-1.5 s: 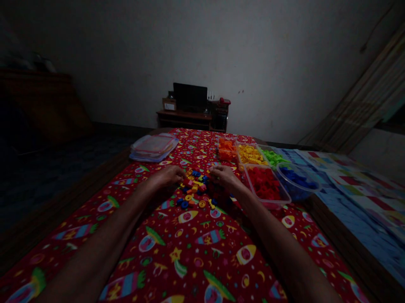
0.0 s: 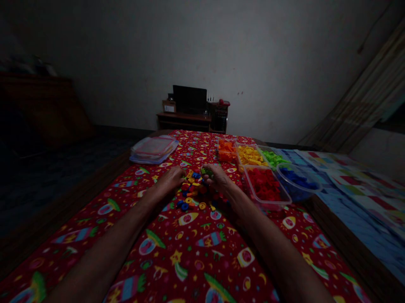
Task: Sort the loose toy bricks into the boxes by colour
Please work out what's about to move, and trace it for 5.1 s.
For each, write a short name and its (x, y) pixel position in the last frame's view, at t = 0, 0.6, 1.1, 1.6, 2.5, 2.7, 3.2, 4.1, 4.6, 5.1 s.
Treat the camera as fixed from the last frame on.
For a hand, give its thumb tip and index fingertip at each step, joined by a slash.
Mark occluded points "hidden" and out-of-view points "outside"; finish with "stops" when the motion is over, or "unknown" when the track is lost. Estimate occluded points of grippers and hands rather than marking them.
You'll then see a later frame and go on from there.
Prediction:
left hand: (184, 180)/(186, 181) (192, 176)/(193, 174) (203, 177)/(204, 175) (199, 172)/(199, 169) (200, 170)/(204, 170) (200, 171)/(203, 172) (200, 171)/(204, 174) (191, 165)/(196, 167) (194, 167)/(198, 167) (200, 169)/(202, 168)

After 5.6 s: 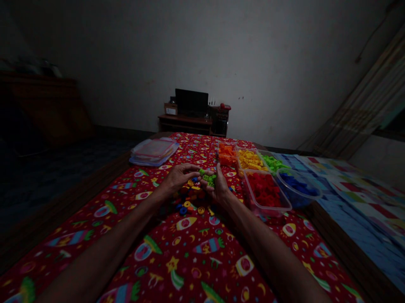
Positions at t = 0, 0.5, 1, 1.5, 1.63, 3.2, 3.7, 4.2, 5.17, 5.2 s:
left hand: (201, 173)/(201, 171) (201, 169)/(203, 169) (175, 170)/(177, 168) (176, 173)/(177, 174) (176, 173)/(178, 175) (176, 175)/(179, 176) (176, 175)/(179, 176) (180, 174)/(184, 173) (179, 184)/(184, 176) (178, 184)/(184, 176)
right hand: (218, 162)/(202, 171) (207, 162)/(205, 174) (261, 145)/(266, 152) (274, 155)/(275, 156) (269, 151)/(271, 153) (266, 157)/(266, 155) (278, 163)/(276, 161) (269, 153)/(266, 154) (202, 208)/(201, 206) (203, 206)/(201, 205)

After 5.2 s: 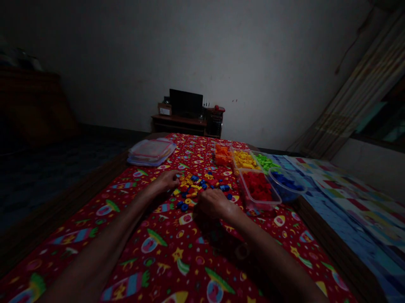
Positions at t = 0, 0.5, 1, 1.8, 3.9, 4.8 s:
left hand: (178, 183)/(182, 175) (180, 183)/(183, 181) (183, 183)/(183, 186) unknown
right hand: (202, 202)/(200, 202) (214, 189)/(212, 191) (213, 182)/(213, 186) (209, 182)/(206, 184) (224, 160)/(223, 170) (226, 160)/(223, 166)

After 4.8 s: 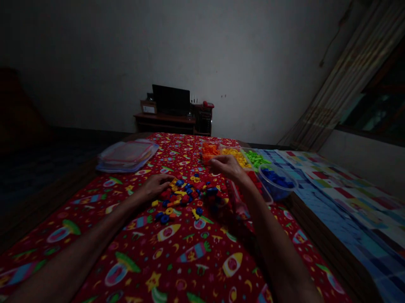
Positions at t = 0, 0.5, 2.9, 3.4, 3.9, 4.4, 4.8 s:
left hand: (172, 183)/(176, 181) (173, 187)/(180, 183) (164, 188)/(169, 186) (176, 186)/(179, 185) (180, 195)/(183, 192) (174, 192)/(176, 193) (177, 195)/(181, 194)
right hand: (212, 161)/(209, 167) (196, 178)/(194, 177) (232, 150)/(231, 148) (200, 172)/(196, 175) unknown

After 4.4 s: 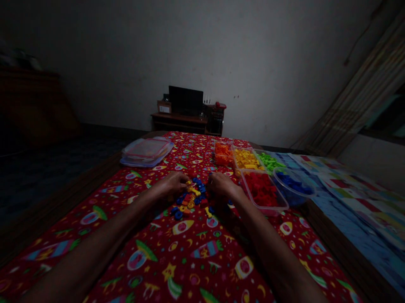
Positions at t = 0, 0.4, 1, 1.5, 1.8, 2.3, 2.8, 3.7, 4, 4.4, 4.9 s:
small bunch of yellow toy bricks: (189, 183) (190, 187) (186, 178) (196, 170) (200, 174) (214, 161) hidden hidden hidden hidden hidden
small bunch of yellow toy bricks: hidden hidden hidden hidden hidden hidden (195, 190) (195, 196) (194, 187) (192, 173) hidden
left hand: (188, 188)/(189, 190) (191, 192)/(194, 191) (191, 182)/(187, 184) (197, 172)/(198, 172) (199, 176)/(201, 176) (190, 166)/(192, 169) (194, 190)/(196, 188) (193, 199)/(194, 200) unknown
right hand: (210, 185)/(210, 184) (209, 184)/(209, 183) (198, 195)/(192, 195) (194, 176)/(193, 174) (204, 170)/(197, 171) (215, 157)/(218, 159) (248, 149)/(249, 153) (211, 181)/(210, 181) (233, 174)/(230, 176) (228, 176)/(225, 179) (225, 192)/(221, 189)

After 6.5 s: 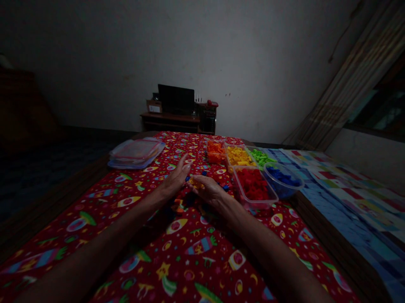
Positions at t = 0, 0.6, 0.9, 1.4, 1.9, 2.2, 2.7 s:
small bunch of yellow toy bricks: (198, 186) (234, 150) hidden hidden hidden hidden hidden
left hand: (190, 164)/(189, 155) (180, 169)/(182, 167) (180, 169)/(182, 168) (184, 174)/(187, 174) (191, 186)/(199, 186) (191, 186)/(198, 186) (184, 182)/(190, 182)
right hand: (191, 174)/(193, 176) (234, 148)/(237, 148) (242, 142)/(242, 145) (216, 167)/(214, 172) (216, 178)/(214, 181) (213, 186)/(210, 186) (213, 192)/(213, 191)

